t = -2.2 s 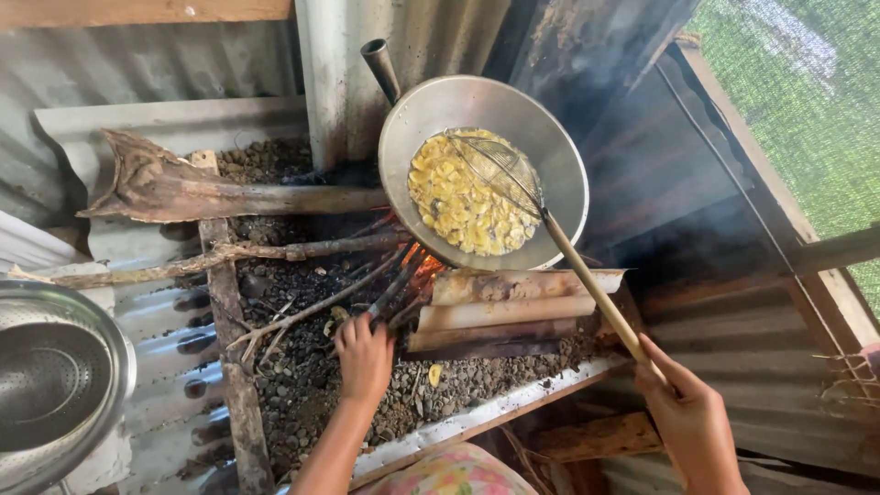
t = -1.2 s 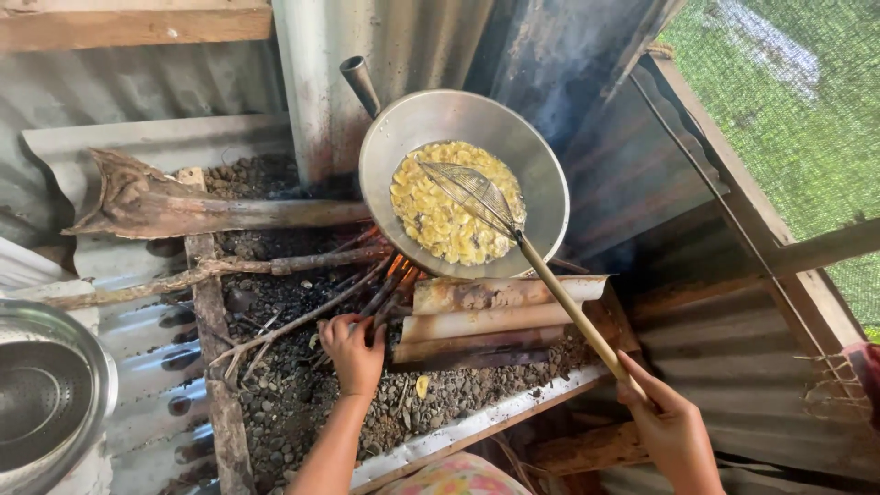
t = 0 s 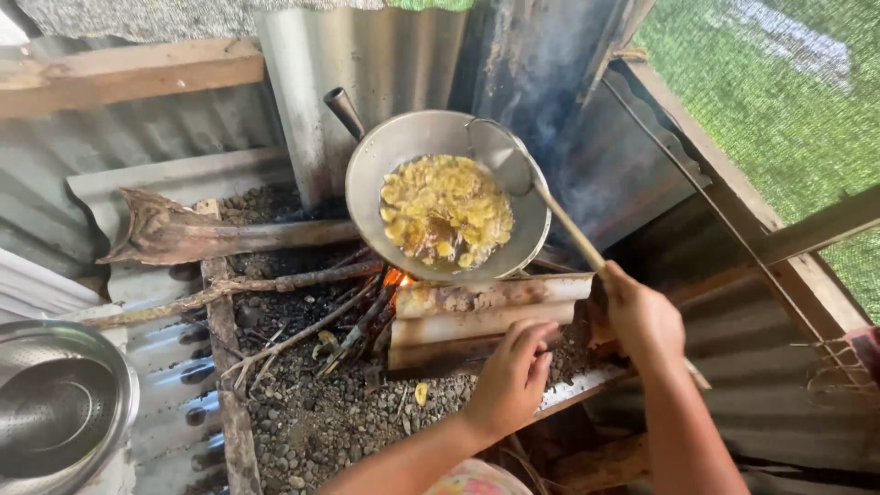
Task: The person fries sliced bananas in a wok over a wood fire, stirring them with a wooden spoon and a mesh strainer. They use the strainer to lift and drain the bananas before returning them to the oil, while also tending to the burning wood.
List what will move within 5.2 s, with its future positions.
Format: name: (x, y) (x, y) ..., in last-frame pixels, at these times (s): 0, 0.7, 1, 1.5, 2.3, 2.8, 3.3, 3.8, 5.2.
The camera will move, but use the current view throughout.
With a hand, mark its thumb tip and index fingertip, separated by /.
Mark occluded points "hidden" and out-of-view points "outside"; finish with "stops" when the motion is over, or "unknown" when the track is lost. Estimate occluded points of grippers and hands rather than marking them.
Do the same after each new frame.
mesh strainer with long wooden handle: (564, 220) (560, 218) (534, 234) (512, 243) (557, 252) (548, 215) (525, 244) (560, 251) (544, 275)
left hand: (546, 357)/(550, 325) (594, 307)/(573, 278) (608, 309)/(585, 276) (577, 299)/(547, 270) (595, 317)/(585, 292) (583, 305)/(569, 286) (569, 300)/(560, 286) (581, 312)/(576, 297) (578, 322)/(584, 307)
right hand: (607, 285)/(609, 263) (601, 286)/(602, 261) (590, 311)/(591, 272) (580, 310)/(574, 283) (621, 322)/(609, 285) (598, 283)/(592, 255) (597, 310)/(586, 278) (623, 318)/(609, 281) (623, 342)/(605, 303)

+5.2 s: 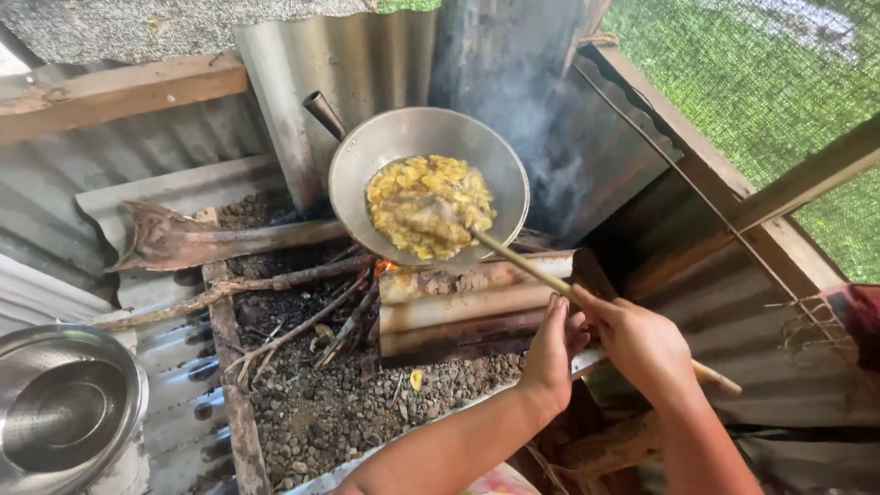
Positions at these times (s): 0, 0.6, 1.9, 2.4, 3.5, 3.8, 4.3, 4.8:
mesh strainer with long wooden handle: (520, 261) (520, 208) (539, 218) (503, 223) (513, 227) (526, 214) (512, 244) (513, 226)
left hand: (558, 305)/(566, 291) (543, 296)/(550, 282) (555, 293)/(550, 276) (542, 286)/(531, 271) (550, 294)/(544, 278) (550, 293)/(542, 276) (553, 298)/(547, 278) (549, 292)/(532, 281)
right hand: (598, 320)/(579, 283) (572, 267)/(564, 243) (580, 273)/(572, 249) (554, 277)/(548, 252) (562, 280)/(560, 256) (555, 267)/(552, 242) (565, 303)/(552, 270) (564, 282)/(561, 256)

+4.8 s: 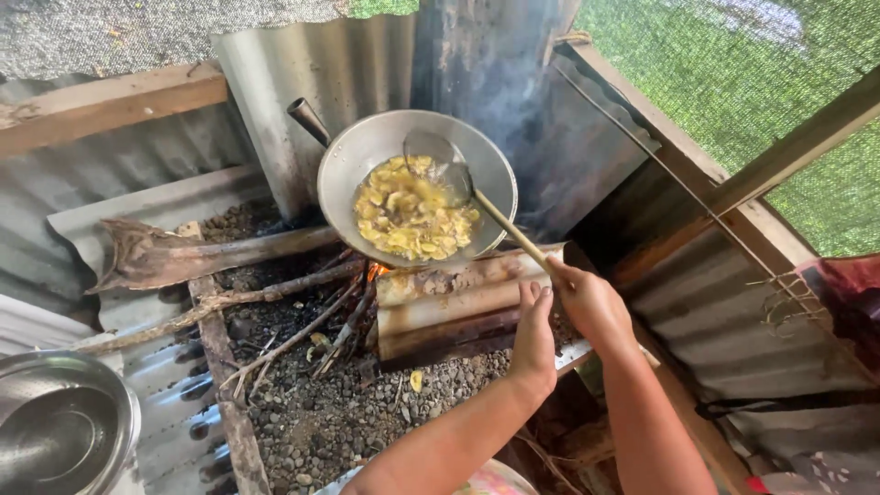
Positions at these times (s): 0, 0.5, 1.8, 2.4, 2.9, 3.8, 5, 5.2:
mesh strainer with long wooden handle: (506, 226) (493, 228) (521, 208) (507, 246) (535, 211) (498, 246) (491, 245) (497, 254)
left hand: (546, 288)/(528, 279) (543, 292)/(535, 278) (537, 291)/(521, 280) (545, 296)/(543, 275) (543, 298)/(536, 286) (535, 289)/(549, 272) (530, 284)/(539, 263) (535, 287)/(547, 271)
right hand: (559, 277)/(554, 252) (553, 291)/(545, 266) (556, 261)/(550, 238) (577, 314)/(556, 279) (574, 271)/(568, 245) (566, 298)/(550, 270) (557, 298)/(542, 269) (575, 313)/(555, 280)

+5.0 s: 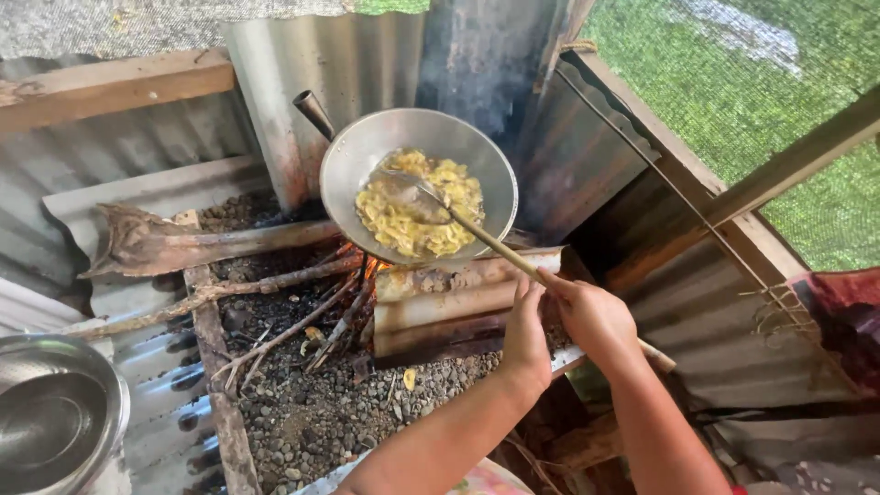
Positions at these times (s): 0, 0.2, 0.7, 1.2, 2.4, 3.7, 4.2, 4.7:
mesh strainer with long wooden handle: (495, 243) (500, 253) (519, 231) (487, 236) (513, 224) (531, 215) (493, 248) (539, 243)
left hand: (532, 284)/(541, 264) (536, 287)/(548, 272) (532, 293)/(543, 279) (519, 290)/(509, 282) (535, 291)/(541, 278) (524, 286)/(523, 275) (519, 282)/(535, 285) (536, 291)/(546, 284)
right hand: (557, 299)/(544, 270) (574, 315)/(556, 281) (557, 281)/(553, 258) (534, 285)/(530, 261) (557, 276)/(552, 255) (564, 272)/(558, 251) (552, 302)/(543, 276) (601, 301)/(588, 267)

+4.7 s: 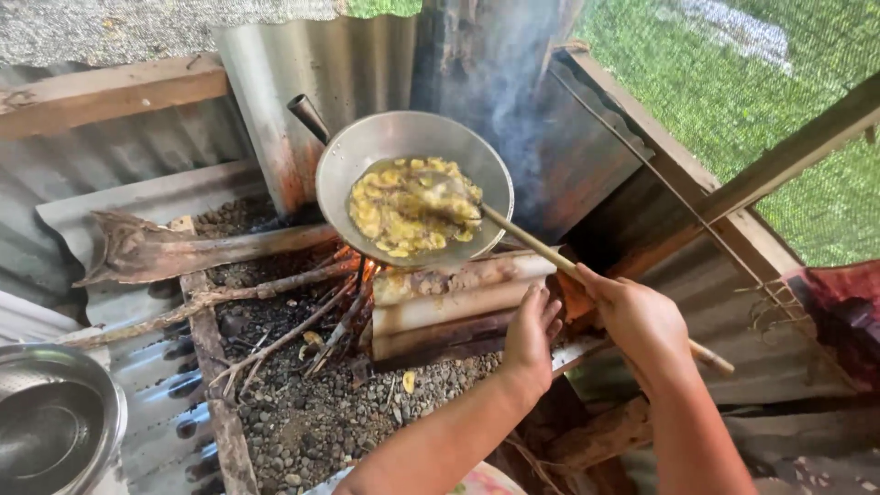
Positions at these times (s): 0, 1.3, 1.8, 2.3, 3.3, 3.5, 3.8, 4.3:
mesh strainer with long wooden handle: (532, 243) (527, 225) (521, 215) (501, 244) (504, 241) (521, 215) (493, 235) (497, 265)
right hand: (595, 298)/(582, 265) (575, 287)/(566, 257) (561, 272)/(553, 251) (564, 299)/(551, 270) (554, 288)/(548, 265) (555, 277)/(549, 253) (547, 297)/(542, 270) (577, 319)/(558, 288)

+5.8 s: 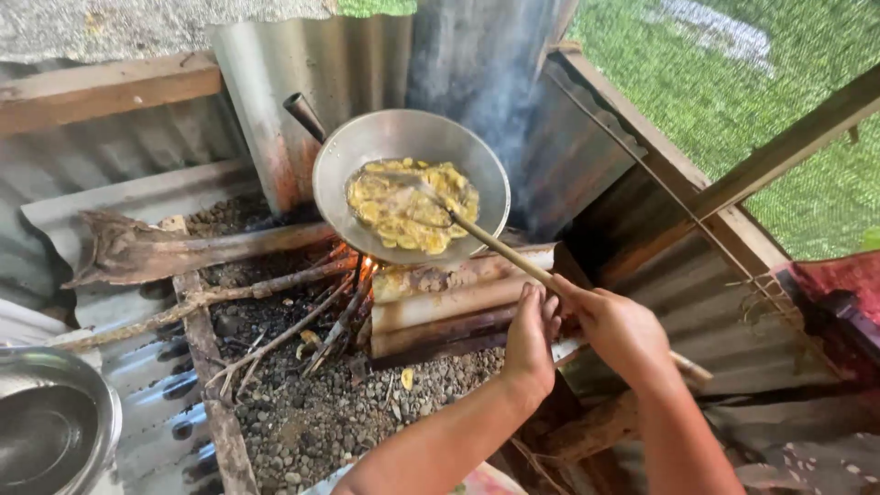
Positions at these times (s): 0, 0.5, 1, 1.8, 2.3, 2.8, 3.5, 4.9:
mesh strainer with long wooden handle: (502, 249) (532, 225) (496, 227) (534, 240) (507, 218) (489, 231) (542, 223) (511, 258)
left hand: (530, 291)/(549, 290) (532, 290)/(550, 278) (520, 291)/(527, 279) (539, 290)/(556, 285) (529, 284)/(535, 270) (520, 283)/(527, 271) (541, 290)/(553, 281) (541, 293)/(556, 292)
right hand: (574, 308)/(553, 278) (567, 279)/(563, 257) (539, 276)/(534, 255) (590, 297)/(577, 267) (556, 269)/(546, 248) (553, 289)/(542, 263) (595, 287)/(584, 256) (590, 313)/(565, 278)

